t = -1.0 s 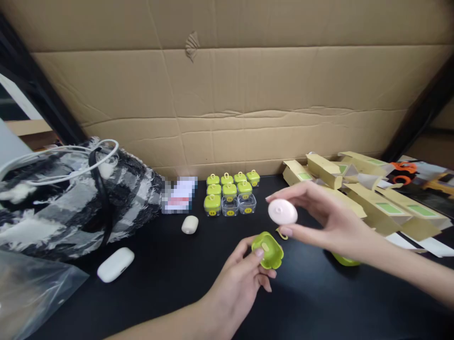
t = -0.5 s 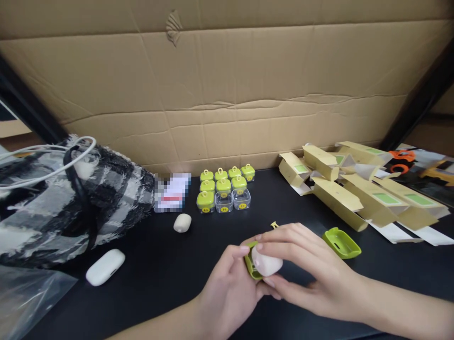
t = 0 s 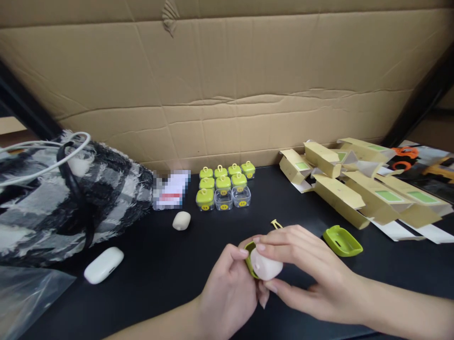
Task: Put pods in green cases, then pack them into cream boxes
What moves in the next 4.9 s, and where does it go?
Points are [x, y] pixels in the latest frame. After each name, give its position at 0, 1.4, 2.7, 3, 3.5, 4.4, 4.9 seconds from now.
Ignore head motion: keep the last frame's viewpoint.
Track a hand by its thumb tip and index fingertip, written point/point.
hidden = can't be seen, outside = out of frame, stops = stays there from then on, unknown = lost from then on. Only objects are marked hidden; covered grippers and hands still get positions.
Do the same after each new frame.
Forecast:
pale pink pod: [266, 263] [256, 269] [266, 274] [267, 281] hidden hidden hidden
green case lid: [253, 261] [257, 267] [265, 270] [270, 280] [221, 190] [224, 198] [225, 196]
left hand: [253, 252]/[266, 254] [267, 259]/[268, 254] [287, 285]/[279, 265] [258, 256]/[278, 262] [261, 262]/[275, 266] [272, 295]/[278, 280] [185, 219]/[179, 211]
right hand: [270, 277]/[258, 255] [276, 271]/[268, 262] [293, 284]/[271, 265] [287, 322]/[266, 264] [221, 197]/[218, 184] [218, 204]/[218, 195] [284, 232]/[272, 228]

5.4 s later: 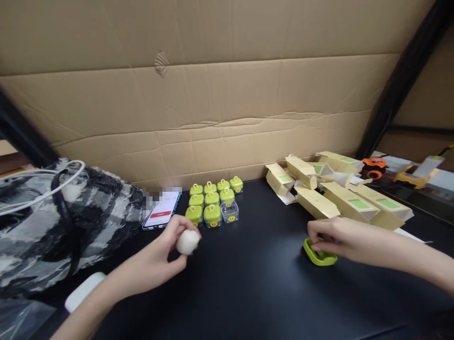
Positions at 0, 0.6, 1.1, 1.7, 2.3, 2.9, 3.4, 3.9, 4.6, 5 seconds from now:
white pod: [192, 251] [228, 269] [234, 277] [234, 278] [236, 284] [238, 288] [235, 279] [239, 276] [263, 248] [254, 255]
green case lid: [320, 252] [247, 246] [252, 251] [249, 247] [255, 255] [259, 260] [253, 256] [245, 238] [244, 250] [256, 262]
small yellow loop: [260, 242] [254, 246] [254, 248] [255, 251] hidden hidden hidden hidden hidden hidden
right hand: [311, 241]/[323, 249] [259, 250]/[258, 249] [257, 244]/[264, 255] [254, 257]/[247, 254] [260, 247]/[252, 253] [255, 251]/[258, 248] [249, 250]/[252, 246] [243, 288]/[237, 250] [260, 266]/[254, 239] [258, 268]/[245, 241]

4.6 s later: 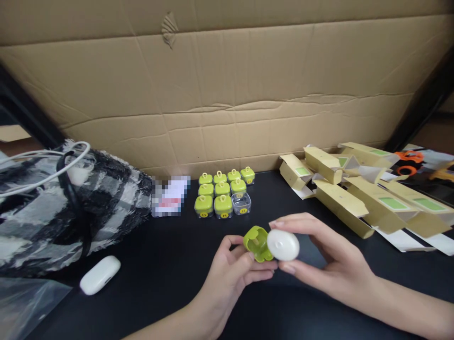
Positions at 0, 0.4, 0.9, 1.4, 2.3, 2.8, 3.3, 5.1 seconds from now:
white pod: [283, 245] [271, 251] [268, 269] [272, 278] [276, 283] [270, 255] hidden hidden
green case lid: [258, 244] [273, 258] [256, 269] [257, 276] [274, 282] [272, 254] [236, 197] [244, 199]
left hand: [259, 248]/[248, 242] [262, 247]/[270, 244] [257, 259]/[271, 260] [259, 271]/[271, 278] [266, 275]/[270, 278] [253, 251]/[276, 262] [267, 281]/[280, 272] [284, 316]/[292, 301]
right hand: [281, 266]/[278, 236] [278, 267]/[265, 238] [273, 284]/[255, 264] [269, 295]/[253, 271] [273, 302]/[257, 278] [275, 270]/[268, 237] [237, 208]/[230, 190] unknown

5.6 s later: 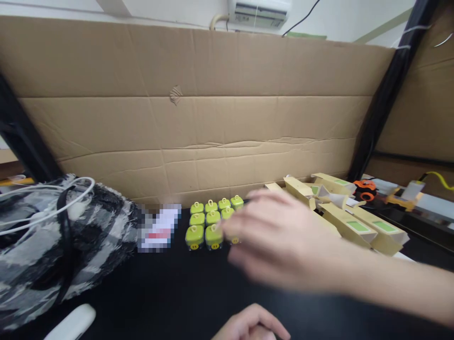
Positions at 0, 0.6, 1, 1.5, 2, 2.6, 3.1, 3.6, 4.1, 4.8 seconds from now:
cream box with green label: [299, 191] [266, 205] [256, 293] [256, 293] [267, 300] [264, 295] [263, 295] [269, 313] [250, 209] [246, 206]
cream box with green label: [275, 190] [275, 190] [275, 190] [275, 190] [275, 190] [275, 190] [275, 190] [275, 190] [275, 190] [274, 200]
right hand: [249, 221]/[240, 206] [284, 219]/[279, 193] [286, 279]/[263, 272] [283, 296]/[273, 232] [276, 276]/[262, 268] [276, 276]/[258, 263] [279, 283]/[260, 264] [301, 338]/[258, 287] [248, 216]/[250, 210] unknown

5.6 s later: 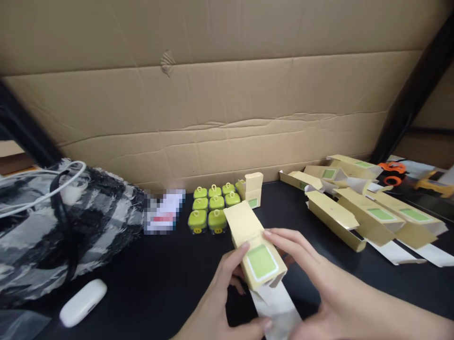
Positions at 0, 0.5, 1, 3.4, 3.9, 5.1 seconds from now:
cream box with green label: [257, 253] [254, 253] [255, 258] [256, 204] stops
cream box with green label: [304, 181] [304, 181] [304, 181] [292, 191] [261, 258] [265, 280]
left hand: [265, 321]/[249, 249] [261, 311]/[251, 253] [261, 307]/[255, 264] unknown
right hand: outside/[263, 239] [288, 293]/[277, 286] [286, 289]/[274, 272] [300, 190]/[301, 189] outside/[271, 251] [291, 333]/[277, 279]

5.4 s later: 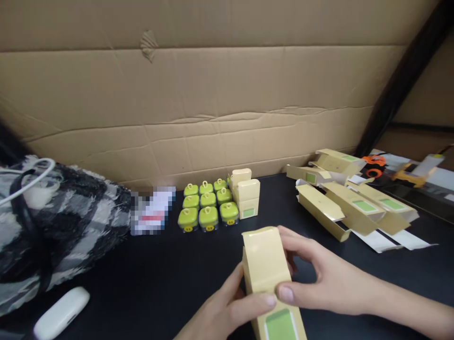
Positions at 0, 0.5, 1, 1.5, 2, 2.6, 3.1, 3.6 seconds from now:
cream box with green label: [272, 288] [276, 163] [259, 178] stops
cream box with green label: [322, 210] [322, 210] [322, 210] [305, 232] [289, 286] [241, 272] [251, 274] [251, 276]
left hand: [267, 326]/[276, 276] [234, 267]/[245, 245] [240, 282]/[249, 251] [247, 315]/[254, 263] [246, 310]/[239, 253] [246, 305]/[256, 272] [253, 325]/[260, 276] outside/[259, 273]
right hand: [274, 295]/[258, 251] [274, 169]/[272, 148] [273, 181]/[270, 174] [303, 249]/[291, 225] [310, 270]/[273, 231] [268, 316]/[273, 272] outside/[288, 320] [286, 327]/[274, 326]

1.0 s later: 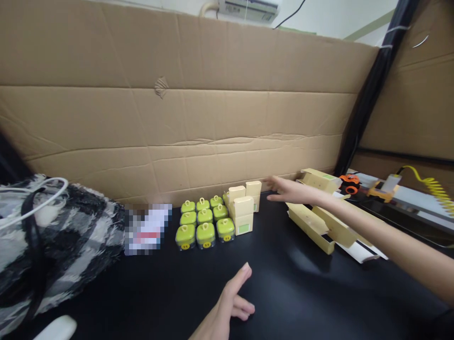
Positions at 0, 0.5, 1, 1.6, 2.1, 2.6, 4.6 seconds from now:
cream box with green label: [309, 225] [295, 243] [283, 292] [241, 282] [250, 285] [250, 288] [262, 208]
left hand: [240, 298]/[247, 267] [247, 335]/[253, 276] [247, 328]/[239, 267] [247, 323]/[255, 285] outside/[259, 288] outside/[258, 285] unknown
right hand: [267, 197]/[264, 192] [296, 261]/[285, 239] [303, 281]/[268, 245] [267, 328]/[270, 285] outside/[286, 334] [284, 339]/[273, 339] [273, 199]/[269, 190]

